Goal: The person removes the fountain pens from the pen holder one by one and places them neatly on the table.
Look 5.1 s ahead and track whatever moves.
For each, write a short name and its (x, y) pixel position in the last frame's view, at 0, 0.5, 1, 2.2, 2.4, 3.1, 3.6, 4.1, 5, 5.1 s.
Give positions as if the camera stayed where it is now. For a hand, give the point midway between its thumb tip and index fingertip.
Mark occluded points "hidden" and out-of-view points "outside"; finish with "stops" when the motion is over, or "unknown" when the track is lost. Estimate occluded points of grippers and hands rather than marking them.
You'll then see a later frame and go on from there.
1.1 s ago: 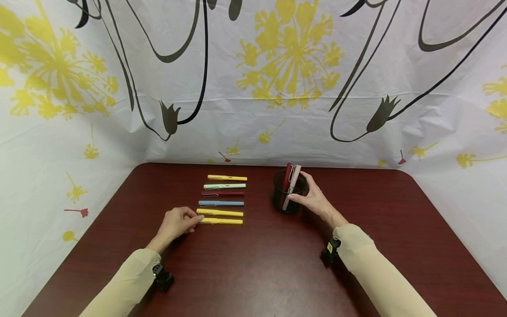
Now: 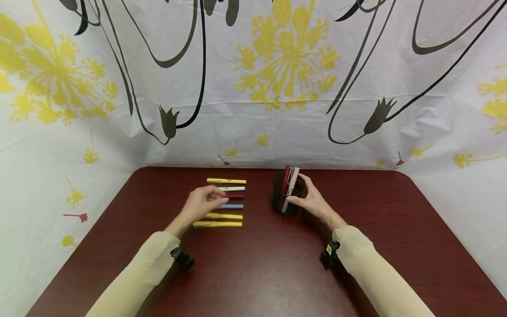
pale pink fountain pen: (290, 189) (290, 189) (290, 189) (292, 191) (292, 191) (286, 192) (286, 189) (269, 180) (222, 222) (220, 225)
left hand: (231, 199) (286, 170) (305, 166) (307, 171) (307, 172) (298, 173) (286, 172) (255, 166) (206, 210) (204, 213)

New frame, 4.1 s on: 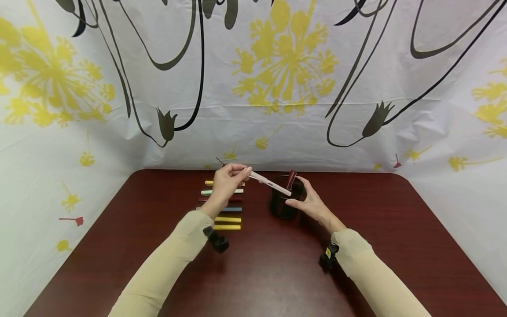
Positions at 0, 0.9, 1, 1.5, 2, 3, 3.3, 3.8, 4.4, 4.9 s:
pale pink fountain pen: (269, 183) (221, 226) (219, 229) (215, 237) (214, 237) (215, 237) (215, 238) (215, 238) (195, 239) (195, 239)
left hand: (254, 169) (204, 213) (202, 217) (197, 230) (198, 234) (198, 235) (199, 235) (198, 234) (234, 198) (282, 175)

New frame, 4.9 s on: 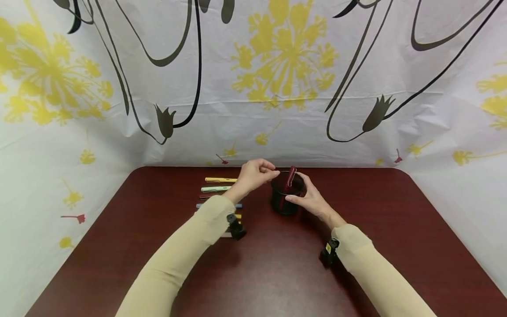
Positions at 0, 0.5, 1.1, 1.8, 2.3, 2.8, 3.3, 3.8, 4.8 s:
red fountain pen: (288, 188) (288, 188) (287, 187) (287, 186) (280, 188) (277, 189) (276, 181) (255, 189) (221, 240)
left hand: (281, 171) (300, 166) (303, 167) (300, 168) (290, 170) (282, 172) (268, 165) (236, 180) (203, 230)

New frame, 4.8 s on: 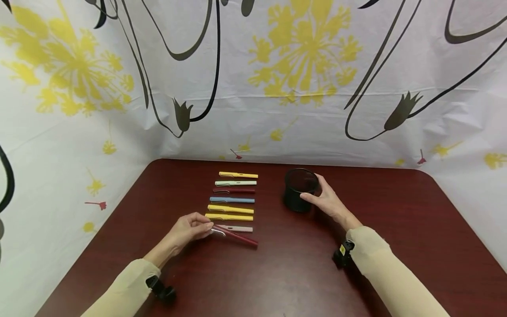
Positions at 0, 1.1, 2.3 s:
left hand: (217, 225) (212, 235) (209, 235)

